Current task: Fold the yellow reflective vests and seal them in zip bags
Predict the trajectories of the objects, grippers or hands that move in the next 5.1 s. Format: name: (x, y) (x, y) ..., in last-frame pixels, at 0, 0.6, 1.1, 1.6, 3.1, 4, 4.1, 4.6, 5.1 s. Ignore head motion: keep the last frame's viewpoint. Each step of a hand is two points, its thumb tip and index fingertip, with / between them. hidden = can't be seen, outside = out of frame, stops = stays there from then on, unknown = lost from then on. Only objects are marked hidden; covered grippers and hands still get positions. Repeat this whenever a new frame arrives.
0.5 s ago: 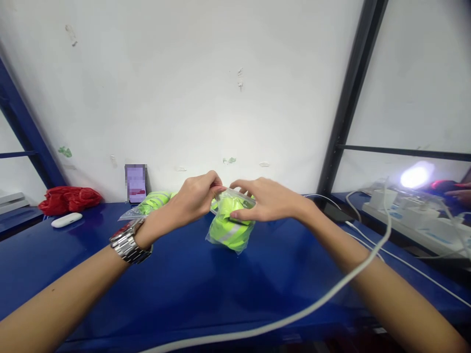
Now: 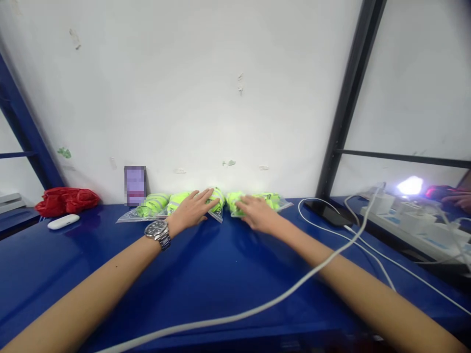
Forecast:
yellow reflective vest sealed in a zip bag: (238, 204) (233, 200) (224, 204) stops
yellow reflective vest with black buckle: (268, 201) (268, 201) (265, 204) (249, 184) (209, 215) (217, 217) (217, 216) (223, 220) (215, 216)
clear plastic zip bag: (272, 203) (272, 203) (265, 205) (250, 190) (213, 218) (221, 221) (223, 222) (228, 220) (220, 217)
left hand: (206, 211)/(219, 200) (211, 213)/(215, 201) (212, 225)/(214, 217) (223, 235)/(219, 236) (221, 236)/(219, 240) (214, 230)/(210, 240) (217, 232)/(214, 241) (205, 209)/(210, 214) (196, 204)/(187, 221)
right hand: (246, 214)/(236, 202) (232, 219)/(222, 205) (271, 214)/(269, 193) (259, 184)/(254, 189) (227, 238)/(230, 239) (241, 221)/(247, 218) (237, 221)/(241, 211) (248, 203)/(257, 204) (236, 214)/(240, 226)

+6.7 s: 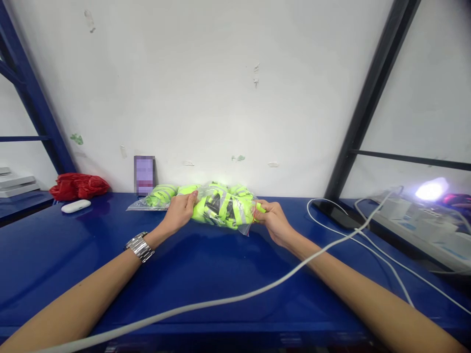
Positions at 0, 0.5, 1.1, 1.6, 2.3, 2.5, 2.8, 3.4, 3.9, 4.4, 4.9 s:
yellow reflective vest with black buckle: (224, 208) (244, 209) (228, 226) (234, 222) (243, 224) (245, 223) (253, 215) (239, 228) (248, 218) (259, 176) (236, 199)
clear plastic zip bag: (224, 209) (174, 181) (243, 191) (271, 205) (292, 208) stops
left hand: (196, 192)/(192, 209) (139, 172)/(151, 185) (207, 190)/(211, 197) (223, 217)/(223, 203) (234, 230)/(232, 207) (234, 232)/(232, 216) (227, 232)/(229, 230) (230, 238)/(241, 229) (213, 205)/(220, 189) (246, 224)/(249, 200) (206, 176)/(213, 166)
right hand: (250, 213)/(252, 216) (262, 201)/(264, 207) (270, 192)/(266, 187) (292, 213)/(279, 210) (244, 215)/(248, 204) (255, 200)/(255, 205) (272, 188)/(266, 199) (243, 234)/(237, 229) (268, 170)/(269, 180) (284, 135)/(279, 132) (264, 203)/(263, 201)

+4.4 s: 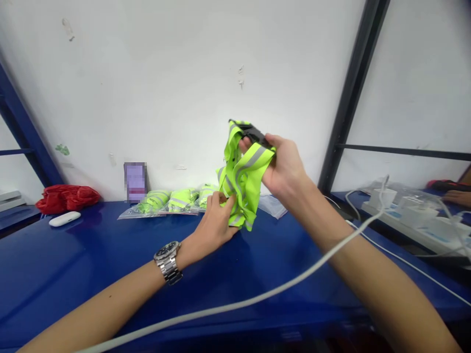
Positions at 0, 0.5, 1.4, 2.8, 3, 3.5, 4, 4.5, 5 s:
yellow reflective vest with black buckle: (243, 176) (225, 200) (215, 219) (216, 215) (220, 217) stops
left hand: (237, 224)/(239, 200) (196, 179)/(203, 169) (227, 253)/(224, 238) (227, 253)/(229, 228) (223, 250)/(224, 224) (223, 245)/(222, 222) (225, 244)/(226, 231) (221, 243)/(224, 233) (221, 242)/(224, 214)
right hand: (265, 135)/(260, 132) (254, 202)/(252, 201) (236, 258)/(223, 239) (237, 249)/(232, 237) (241, 248)/(229, 229) (241, 244)/(234, 221) (237, 245)/(232, 222) (235, 247)/(228, 222) (238, 241)/(233, 218)

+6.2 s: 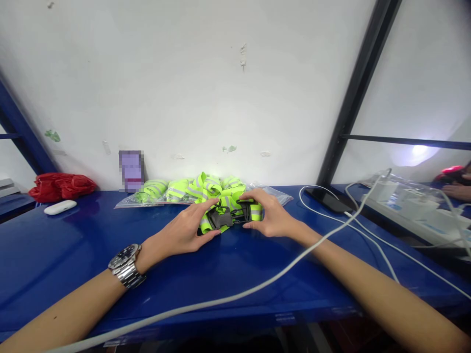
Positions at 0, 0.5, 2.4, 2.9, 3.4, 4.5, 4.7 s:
yellow reflective vest with black buckle: (223, 204) (223, 203) (224, 145) (224, 175) (224, 197) (227, 206) (226, 205)
left hand: (216, 232)/(218, 200) (221, 228)/(224, 201) (221, 113)/(215, 112) (219, 176)/(215, 169) (217, 204)/(214, 198) (229, 238)/(224, 234) (238, 240)/(226, 236)
right hand: (245, 226)/(241, 201) (237, 227)/(238, 198) (243, 108)/(242, 124) (229, 174)/(233, 168) (241, 210)/(234, 203) (238, 229)/(231, 231) (237, 231)/(232, 232)

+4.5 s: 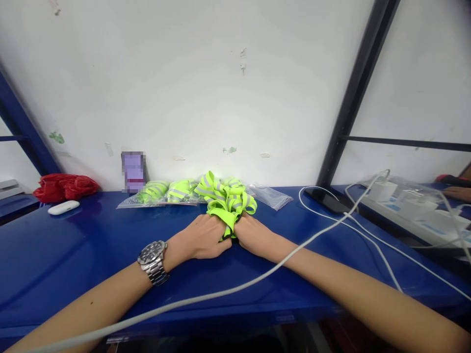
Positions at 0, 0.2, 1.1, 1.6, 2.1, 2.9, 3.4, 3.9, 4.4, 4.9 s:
yellow reflective vest with black buckle: (227, 206) (226, 204) (225, 204) (226, 205) (220, 201) (237, 208) (235, 205) (231, 204) (227, 209) (225, 211)
left hand: (228, 237)/(224, 233) (237, 239)/(226, 235) (232, 226)/(231, 226) (224, 230)/(226, 226) (221, 231)/(227, 222) (224, 234)/(225, 231) (225, 243)/(226, 233) (226, 231)/(218, 240) (228, 218)/(213, 229) (225, 217)/(213, 221)
right hand: (238, 228)/(231, 230) (237, 230)/(232, 231) (222, 256)/(226, 236) (227, 246)/(235, 235) (224, 238)/(212, 221) (234, 243)/(229, 226) (238, 241)/(231, 221) (236, 229)/(236, 234) (233, 224)/(231, 221) (229, 242)/(229, 225)

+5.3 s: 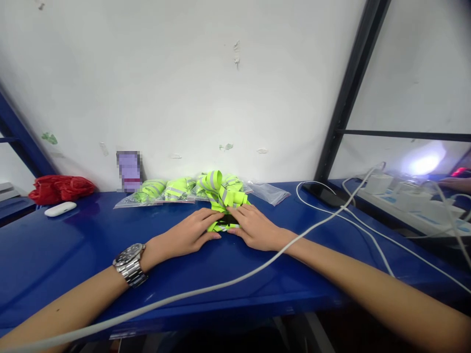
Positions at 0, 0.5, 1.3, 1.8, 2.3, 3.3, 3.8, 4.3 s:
yellow reflective vest with black buckle: (222, 206) (222, 218) (218, 219) (218, 214) (215, 212) (216, 223) (226, 224) (230, 223)
left hand: (221, 234)/(229, 217) (225, 223)/(218, 229) (213, 215)/(211, 215) (222, 245)/(223, 223) (219, 235)/(218, 226) (217, 221)/(216, 230) (212, 218)/(209, 221) (228, 240)/(228, 212)
right hand: (230, 229)/(227, 217) (230, 216)/(241, 230) (223, 242)/(230, 223) (226, 238)/(228, 220) (226, 234)/(224, 221) (232, 223)/(234, 229) (222, 217)/(228, 217) (227, 211)/(230, 214)

